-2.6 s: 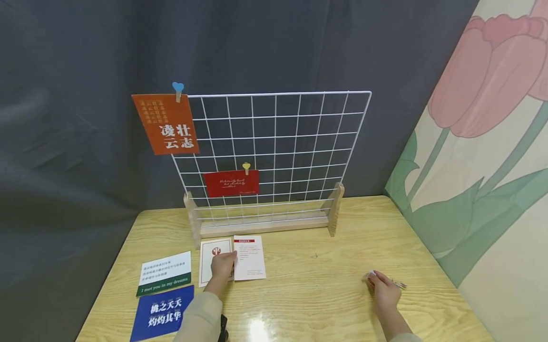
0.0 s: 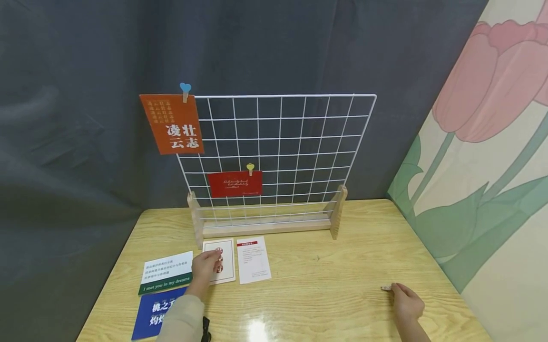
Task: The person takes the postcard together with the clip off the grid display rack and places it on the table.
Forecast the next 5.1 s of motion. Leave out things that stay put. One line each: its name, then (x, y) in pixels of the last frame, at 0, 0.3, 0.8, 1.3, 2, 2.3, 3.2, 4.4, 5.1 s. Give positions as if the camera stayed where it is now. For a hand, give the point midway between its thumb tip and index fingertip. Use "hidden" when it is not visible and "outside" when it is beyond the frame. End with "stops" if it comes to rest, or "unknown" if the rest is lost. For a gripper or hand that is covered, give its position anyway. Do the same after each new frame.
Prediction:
left hand: (227, 252) (222, 250) (214, 244) (204, 238) (187, 219) (179, 207) (169, 178) (160, 152) (157, 143)
right hand: (401, 285) (399, 280) (393, 264) (393, 251) (389, 215) (390, 201) (386, 165) (387, 123) (384, 107)

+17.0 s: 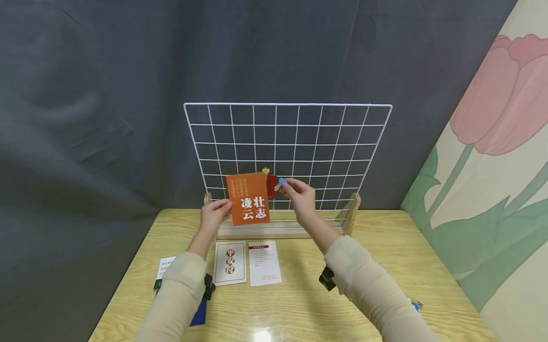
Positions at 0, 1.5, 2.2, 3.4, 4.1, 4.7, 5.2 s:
orange postcard with Chinese characters: hidden (264, 219) (271, 232) (281, 246) (286, 253) (288, 257) (291, 258)
blue heart wooden clip: hidden (294, 203) (303, 217) (322, 241) (334, 253) (363, 275) (380, 290)

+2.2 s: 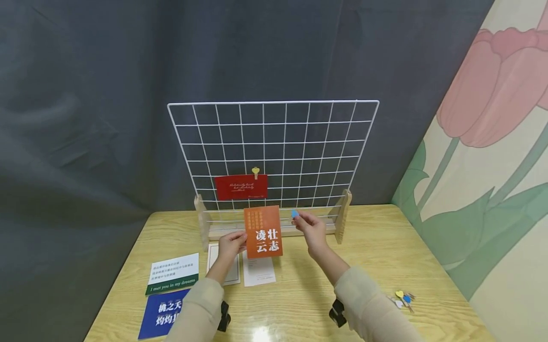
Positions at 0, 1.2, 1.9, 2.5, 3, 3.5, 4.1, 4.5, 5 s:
orange postcard with Chinese characters: (263, 232) (274, 245) (279, 252) (281, 256) (284, 257) (286, 261) (288, 263) (291, 264) (293, 264)
blue heart wooden clip: (295, 216) (314, 238) (326, 251) (356, 270) (373, 285) (389, 295) (404, 301) (407, 307) (407, 309)
left hand: (253, 234) (264, 248) (272, 251) (273, 256) (277, 257) (278, 259) (280, 261) stops
right hand: (302, 215) (320, 238) (332, 249) (363, 270) (378, 284) (396, 295) (410, 303) (414, 308) (417, 314)

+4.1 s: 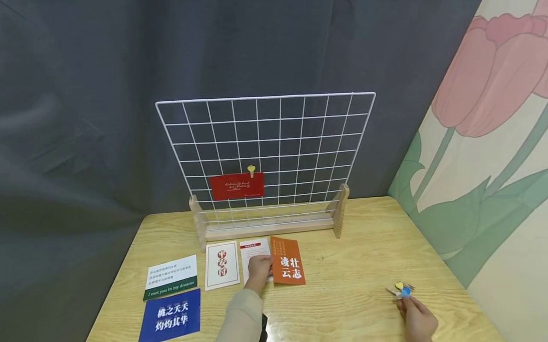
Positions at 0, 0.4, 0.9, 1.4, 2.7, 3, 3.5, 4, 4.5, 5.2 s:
left hand: (280, 259) (282, 259) (284, 258) (281, 256) (260, 254) (253, 251) (247, 249) (239, 241) (233, 233) (228, 222)
right hand: (411, 295) (414, 300) (417, 305) (420, 306) (414, 294) (409, 286) (402, 272) (398, 260) (393, 246) (389, 225)

